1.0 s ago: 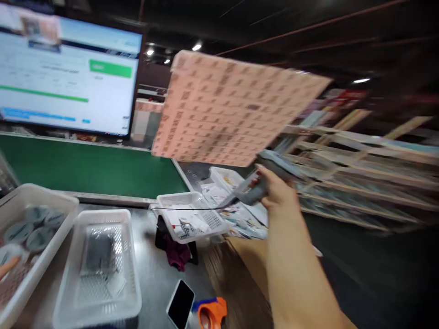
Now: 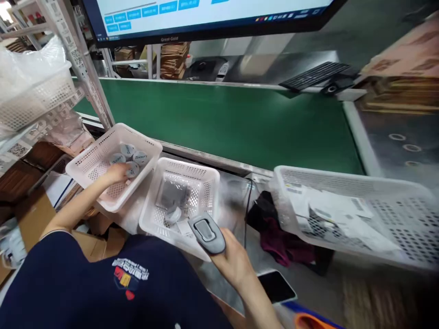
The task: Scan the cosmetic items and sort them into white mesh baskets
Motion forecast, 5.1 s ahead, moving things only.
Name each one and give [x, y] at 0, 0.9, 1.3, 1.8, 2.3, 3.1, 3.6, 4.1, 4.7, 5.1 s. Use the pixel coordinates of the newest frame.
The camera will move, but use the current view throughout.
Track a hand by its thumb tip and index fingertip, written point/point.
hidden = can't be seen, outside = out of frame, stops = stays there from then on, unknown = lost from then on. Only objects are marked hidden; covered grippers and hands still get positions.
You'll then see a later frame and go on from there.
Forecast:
gray barcode scanner: [206, 233] [200, 233] [181, 203] [207, 217] [189, 210] [197, 221] [193, 216] [186, 198] [206, 222] [201, 208]
round blue-label cosmetic jar: [132, 170] [133, 168] [162, 169] [171, 200] stops
round blue-label cosmetic jar: [117, 160] [117, 160] [117, 160] [119, 156] [114, 152] [179, 190] [195, 189] stops
round blue-label cosmetic jar: [141, 159] [141, 159] [141, 159] [141, 159] [141, 159] [141, 159] [142, 157] [161, 183] [196, 233] [196, 233]
round blue-label cosmetic jar: [128, 151] [128, 151] [128, 151] [128, 151] [128, 151] [128, 151] [128, 151] [128, 151] [131, 148] [152, 148]
left hand: [129, 179]/[132, 176] [135, 174]/[137, 163] [161, 160]/[164, 168] [126, 163]/[123, 148] [126, 155]/[121, 148] [178, 173]/[181, 172] [148, 160]/[144, 153] unknown
right hand: [208, 244]/[205, 234] [202, 241]/[198, 230] [193, 218]/[187, 191] [213, 230]/[208, 209] [200, 223]/[191, 199] [209, 234]/[202, 209] [200, 228]/[193, 208] [193, 212]/[192, 185] [214, 236]/[208, 212] [206, 222]/[204, 195]

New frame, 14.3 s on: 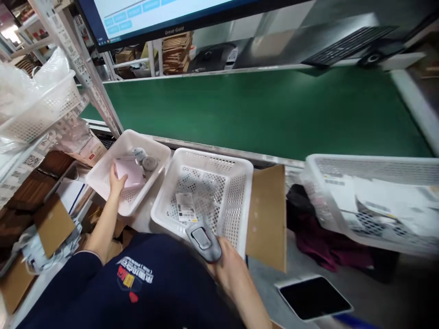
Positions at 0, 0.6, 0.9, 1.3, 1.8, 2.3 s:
gray barcode scanner: [204, 241] [248, 258] [238, 261] [212, 238] [200, 229] [206, 239]
pink flat package: [129, 171] [200, 181] [200, 176] stops
round white cosmetic jar: [139, 154] [139, 154] [137, 155] [134, 156] [184, 196] [205, 203]
left hand: [126, 175]/[115, 161] [183, 185]/[197, 171] [151, 150]/[150, 136] [140, 153]/[132, 148] [180, 182]/[186, 190] [157, 160]/[153, 152]
right hand: [207, 252]/[203, 239] [243, 267]/[241, 249] [233, 268]/[232, 253] [212, 250]/[209, 234] [205, 243]/[201, 221] [212, 254]/[206, 234]

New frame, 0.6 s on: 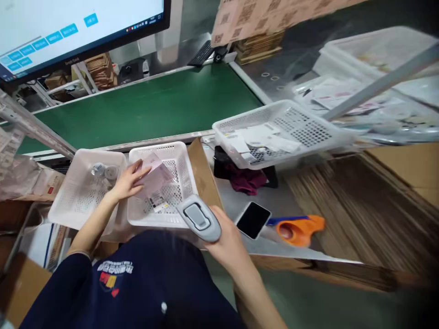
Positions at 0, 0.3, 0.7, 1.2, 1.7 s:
gray barcode scanner: [200, 218] [199, 224] [177, 217] [166, 214] [175, 220]
round white cosmetic jar: [98, 170] [97, 172] [95, 174] [147, 192] [164, 190]
left hand: [143, 183]/[149, 167] [110, 163]/[103, 151] [101, 169]/[91, 167] [142, 181]/[149, 186] [117, 170]/[111, 164]
right hand: [199, 227]/[194, 214] [197, 232]/[194, 220] [180, 227]/[175, 214] [174, 224]/[165, 207] [183, 230]/[174, 215]

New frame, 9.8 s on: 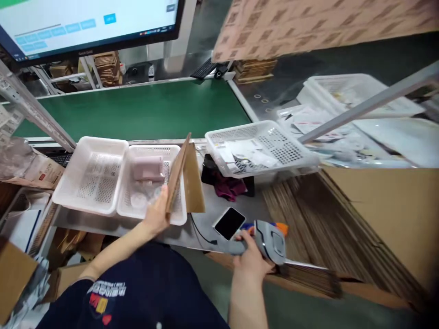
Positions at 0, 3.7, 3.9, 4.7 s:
gray barcode scanner: [269, 242] [178, 195] [174, 192] [171, 211]
flat brown cardboard box: [178, 174] [128, 83] stops
clear packet with white label: hidden [145, 175] [150, 175] [165, 193]
left hand: [170, 211]/[166, 185] [141, 183]/[141, 179] [145, 186]/[145, 183] unknown
right hand: [240, 226]/[253, 233] [185, 203]/[182, 195] [173, 202]/[174, 197] [176, 218]/[173, 211]

